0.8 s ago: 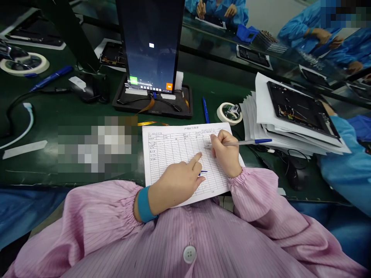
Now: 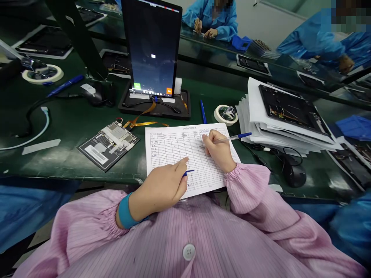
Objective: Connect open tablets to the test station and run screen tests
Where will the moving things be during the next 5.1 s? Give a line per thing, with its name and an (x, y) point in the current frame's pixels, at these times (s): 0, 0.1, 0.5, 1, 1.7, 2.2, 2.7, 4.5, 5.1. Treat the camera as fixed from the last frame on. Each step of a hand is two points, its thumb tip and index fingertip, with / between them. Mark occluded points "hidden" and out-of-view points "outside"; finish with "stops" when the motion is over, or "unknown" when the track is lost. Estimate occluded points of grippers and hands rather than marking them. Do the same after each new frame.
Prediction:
printed paper form: (191, 158) (191, 158) (191, 158) (191, 158) (191, 158) (195, 157) (188, 177) (252, 127) (256, 119)
clear ballpoint pen with blue end: (228, 139) (228, 139) (241, 142) (243, 194) (261, 170) (257, 168) (246, 164) (298, 108) (307, 102)
blue pen cap: (188, 171) (188, 171) (181, 168) (179, 176) (229, 156) (229, 158) (232, 167) (244, 94) (251, 88)
left hand: (186, 177)/(188, 160) (186, 177)/(187, 160) (180, 174)/(185, 163) (182, 179)/(183, 176) (134, 183)/(137, 159) (159, 170)/(164, 154) (152, 201)/(158, 170) (103, 137)/(138, 128) (126, 138)/(144, 140)
right hand: (203, 136)/(212, 145) (203, 136)/(211, 145) (217, 128)/(221, 139) (225, 175)/(214, 188) (258, 155)/(240, 161) (257, 153)/(240, 159) (240, 169)/(231, 160) (353, 149)/(323, 137) (370, 142)/(338, 131)

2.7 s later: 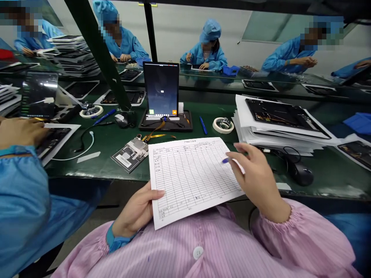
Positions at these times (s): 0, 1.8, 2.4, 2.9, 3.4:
printed paper form: (194, 178) (244, 132) (245, 126) (242, 130) (238, 133)
clear ballpoint pen with blue end: (237, 157) (267, 112) (272, 107) (266, 110) (260, 112)
blue pen cap: (226, 161) (228, 107) (232, 103) (227, 106) (223, 108)
left hand: (165, 192)/(169, 172) (136, 139)/(154, 135) (147, 142)/(158, 146) (151, 145)/(160, 151) (154, 144)/(162, 150)
right hand: (233, 161)/(225, 156) (314, 135)/(291, 129) (323, 127)/(298, 123) unknown

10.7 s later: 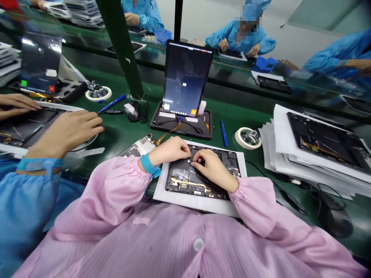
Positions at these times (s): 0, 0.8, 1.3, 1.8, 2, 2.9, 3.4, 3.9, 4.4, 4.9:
black test cable with plug: (244, 193) (244, 193) (244, 193) (244, 193) (244, 193) (241, 185) (238, 183) (240, 184) (241, 186) (243, 186)
left hand: (188, 156)/(190, 158) (187, 162)/(190, 165) (190, 161)/(190, 163) (210, 151)/(206, 150) (222, 156)/(217, 152) (225, 156)/(220, 157) (227, 155)/(223, 155) (226, 156)/(222, 156) stops
right hand: (191, 162)/(193, 162) (192, 163)/(194, 165) (196, 160)/(195, 155) (253, 139)/(247, 133) (265, 174)/(261, 174) (253, 189)/(246, 186) (251, 190)/(244, 185) (250, 189)/(244, 187) (247, 188)/(241, 187) (257, 154)/(254, 143)

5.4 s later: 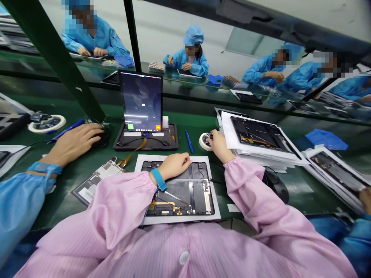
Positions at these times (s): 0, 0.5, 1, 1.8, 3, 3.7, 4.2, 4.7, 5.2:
left hand: (191, 161)/(188, 163) (191, 161)/(188, 163) (190, 161)/(187, 164) (124, 125)/(122, 120) (141, 131)/(139, 116) (152, 124)/(151, 110) (170, 138)/(164, 128) (146, 124)/(140, 113) (183, 150)/(180, 147)
right hand: (209, 139)/(210, 133) (218, 184)/(218, 184) (217, 183)/(211, 182) (213, 185)/(210, 180) stops

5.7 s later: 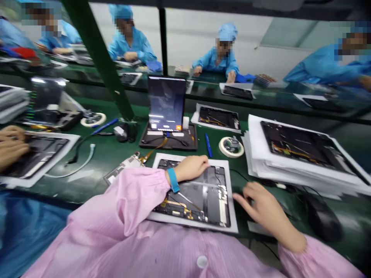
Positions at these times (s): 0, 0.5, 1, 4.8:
left hand: (209, 166)/(207, 167) (208, 167)/(205, 169) (207, 167)/(204, 169) (215, 173)/(213, 173)
right hand: (235, 193)/(242, 201) (239, 180)/(236, 167) (235, 193)/(232, 195) (220, 204)/(227, 212)

